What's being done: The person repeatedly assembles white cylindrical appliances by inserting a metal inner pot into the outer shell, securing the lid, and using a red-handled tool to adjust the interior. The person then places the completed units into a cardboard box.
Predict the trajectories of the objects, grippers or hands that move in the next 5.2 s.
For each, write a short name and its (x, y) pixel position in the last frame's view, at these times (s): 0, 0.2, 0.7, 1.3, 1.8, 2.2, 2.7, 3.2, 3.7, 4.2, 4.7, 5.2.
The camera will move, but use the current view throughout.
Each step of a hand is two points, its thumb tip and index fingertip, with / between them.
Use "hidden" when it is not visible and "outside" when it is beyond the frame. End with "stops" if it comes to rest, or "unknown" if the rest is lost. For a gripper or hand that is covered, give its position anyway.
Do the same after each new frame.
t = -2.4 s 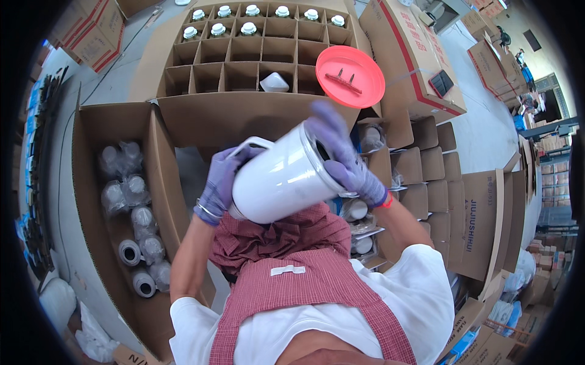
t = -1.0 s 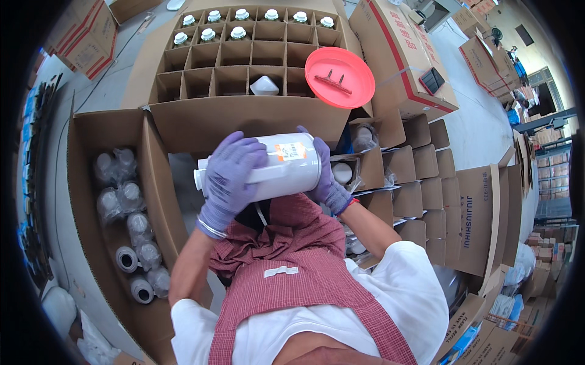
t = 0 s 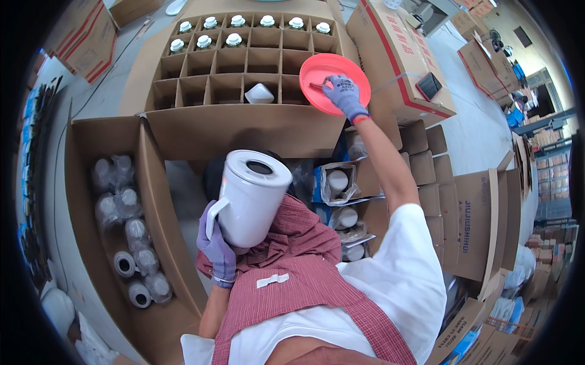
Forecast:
white thermos jug with handle: (250, 199) (244, 209) (271, 203) (278, 211) (264, 214) (282, 232) (279, 230) (270, 212) (268, 221) (259, 196) (260, 170) (259, 161)
red-handled two-prong tool: (324, 89) (325, 80) (296, 172) (280, 189) (327, 87) (333, 96) stops
left hand: (221, 219)/(217, 205) (241, 253)/(215, 220) (282, 230)/(254, 195) (289, 238)/(268, 202) (244, 234)/(226, 202) (266, 265)/(262, 238) (254, 224)/(258, 213) (225, 199)/(240, 185) (247, 204)/(257, 197) (224, 185)/(240, 178) (212, 152)/(221, 148) (216, 147)/(224, 133)
right hand: (325, 92)/(329, 85) (321, 85)/(326, 81) (278, 167)/(284, 182) (279, 203)/(281, 196) (327, 92)/(326, 82) (286, 194)/(278, 184) (311, 153)/(278, 169) (337, 153)/(306, 129) (307, 226)/(246, 165) (346, 108)/(318, 66) (284, 158)/(276, 115) (284, 131)/(270, 108)

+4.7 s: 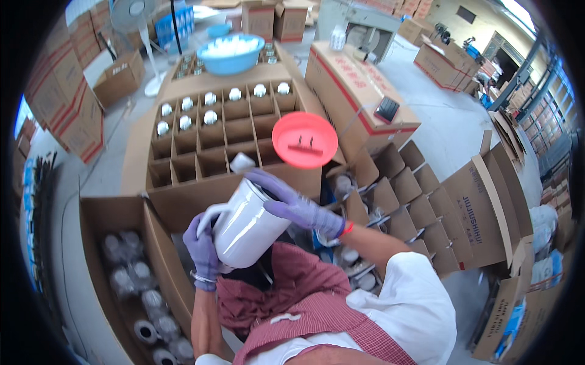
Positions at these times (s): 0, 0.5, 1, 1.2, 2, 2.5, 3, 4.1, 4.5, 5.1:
white thermos jug with handle: (249, 224) (248, 215) (251, 224) (245, 226) (216, 192) (226, 244) (221, 252) (330, 229) stops
red-handled two-prong tool: (305, 149) (305, 149) (305, 149) (305, 149) (305, 149) (299, 143) (279, 148) (272, 180) (312, 149) (307, 146)
left hand: (208, 218)/(216, 214) (211, 213)/(215, 200) (207, 216)/(214, 205) (201, 218)/(206, 206) (181, 227)/(192, 214) (171, 248)/(174, 244) (178, 240)/(188, 242) (255, 275)/(250, 263) (198, 254)/(179, 238) (322, 216)/(305, 201)
right hand: (265, 209)/(251, 177) (261, 188)/(247, 173) (264, 204)/(244, 174) (256, 197)/(243, 179) (215, 156)/(205, 142) (294, 144)/(295, 135) (268, 144)/(266, 148) (263, 191)/(258, 191) (301, 157)/(304, 153) (307, 136)/(308, 132)

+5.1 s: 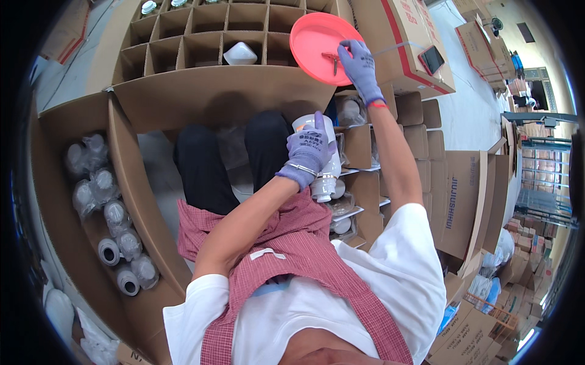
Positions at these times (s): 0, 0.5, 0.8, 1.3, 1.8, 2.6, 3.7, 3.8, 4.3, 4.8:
white thermos jug with handle: (322, 157) (243, 167) (245, 184) (232, 190) (232, 190) (232, 190) (232, 190) (232, 190) (227, 189) (215, 154)
clear plastic bag: (85, 202) (85, 202) (84, 195) (120, 141) (195, 97) (194, 137) (224, 164) (224, 164) (229, 175) (203, 145)
white cup-shaped lid: (84, 194) (84, 194) (84, 194) (84, 194) (84, 194) (84, 194) (92, 194) (88, 204) (189, 73) (331, 156)
left hand: (327, 146)/(312, 121) (198, 183)/(206, 162) (88, 189)/(78, 202) (132, 122)/(146, 111) (174, 118)/(150, 96) (196, 199)/(184, 173) (95, 194)/(91, 188) (84, 201)/(80, 200) (182, 153)/(164, 112) (172, 170)/(194, 152)
right hand: (340, 49)/(343, 44) (266, 145)/(254, 129) (254, 144)/(240, 146) (166, 113)/(166, 105) (228, 16)/(217, 26) (262, 173)/(260, 167) (285, 136)/(285, 122) (274, 130)/(272, 115) (186, 109)/(208, 32) (323, 176)/(351, 126)

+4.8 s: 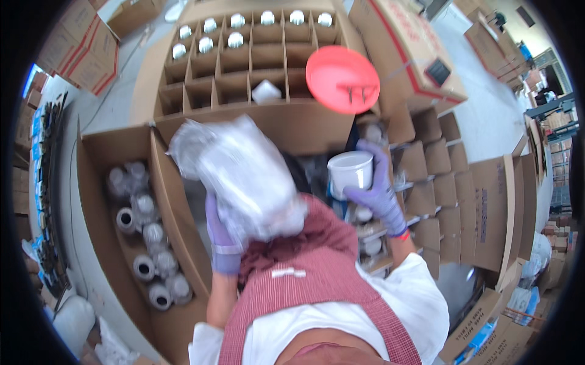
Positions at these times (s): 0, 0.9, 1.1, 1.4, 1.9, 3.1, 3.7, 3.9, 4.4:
white thermos jug with handle: (249, 181) (354, 135) (443, 197) (468, 270) (435, 254) hidden hidden hidden hidden
clear plastic bag: (238, 173) (344, 119) (441, 194) (466, 272) (434, 258) hidden hidden hidden hidden
white cup-shaped lid: (351, 174) (384, 222) (434, 269) (470, 305) (444, 251) hidden hidden hidden hidden
white thermos jug with handle: (129, 221) hidden hidden hidden hidden (131, 225) (225, 157) (256, 219) (271, 216)
round white base cap with black center: (125, 218) hidden hidden hidden hidden (131, 225) (225, 110) (247, 197) (267, 189)
left hand: (210, 192)/(230, 177) (329, 165)/(320, 133) (394, 267)/(398, 256) (357, 250)/(370, 243) (311, 196)/(319, 185) (133, 224)/(138, 220) (214, 207)/(212, 181) (224, 182)/(241, 170) (206, 200)/(217, 184)
right hand: (345, 193)/(367, 145) (370, 228)/(391, 204) (435, 272)/(436, 251) (467, 298)/(478, 300) (438, 253)/(450, 248) (326, 161)/(324, 140) (250, 126)/(248, 107) (265, 218)/(256, 201) (307, 181)/(303, 160)

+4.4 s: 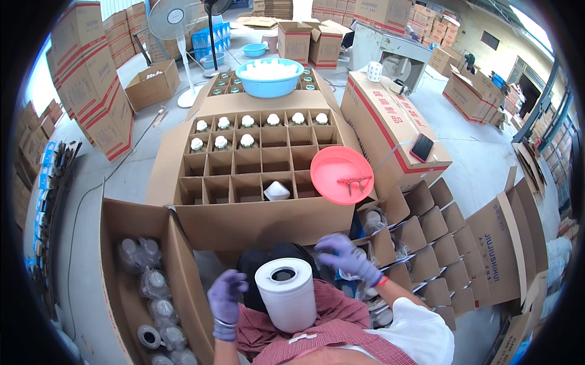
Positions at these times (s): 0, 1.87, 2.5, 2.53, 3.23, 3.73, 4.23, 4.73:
white thermos jug with handle: (288, 297) (276, 295) (272, 276) (271, 271) (276, 287) (267, 312) (261, 286) (263, 272)
round white base cap with black center: (283, 275) (272, 248) (268, 185) stops
shiny silver inner flask: (247, 142) (247, 142) (246, 142) (247, 143) (238, 204) (229, 294) (271, 269) (292, 260)
left hand: (230, 281)/(239, 270) (286, 274)/(287, 251) (278, 252)/(280, 238) (277, 252)/(280, 238) (205, 207)/(230, 193) (225, 296)/(226, 285) (273, 299)/(261, 265) (263, 282)/(248, 255)
right hand: (318, 266)/(313, 249) (271, 237)/(260, 237) (242, 144)/(248, 135) (243, 146)/(248, 136) (260, 223)/(256, 201) (315, 328)/(304, 315) (275, 300)/(253, 252) (282, 283)/(280, 237)

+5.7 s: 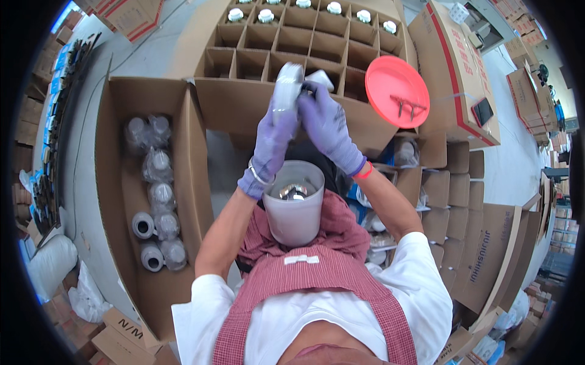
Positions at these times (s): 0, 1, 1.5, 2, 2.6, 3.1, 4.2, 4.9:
red-handled two-prong tool: (408, 105) (408, 105) (408, 105) (408, 105) (408, 105) (408, 105) (380, 198) (371, 185)
white thermos jug with handle: (294, 205) (310, 221) (339, 216) (340, 199) (348, 182) (339, 159) (318, 205) (290, 182)
round white base cap with black center: (289, 91) (323, 199) (370, 211) (372, 187) (374, 177) (357, 144) (356, 194) (303, 162)
left hand: (290, 119)/(298, 97) (280, 184)/(289, 170) (308, 218)/(321, 206) (311, 174)/(321, 165) (313, 179)/(329, 166) (272, 135)/(281, 129) (278, 161)/(290, 161) (260, 157)/(274, 155)
right hand: (295, 111)/(303, 85) (319, 203)/(316, 174) (367, 185)/(346, 177) (371, 171)/(365, 153) (373, 148)/(356, 136) (365, 145)/(358, 106) (368, 206)/(373, 189) (358, 173)/(351, 165)

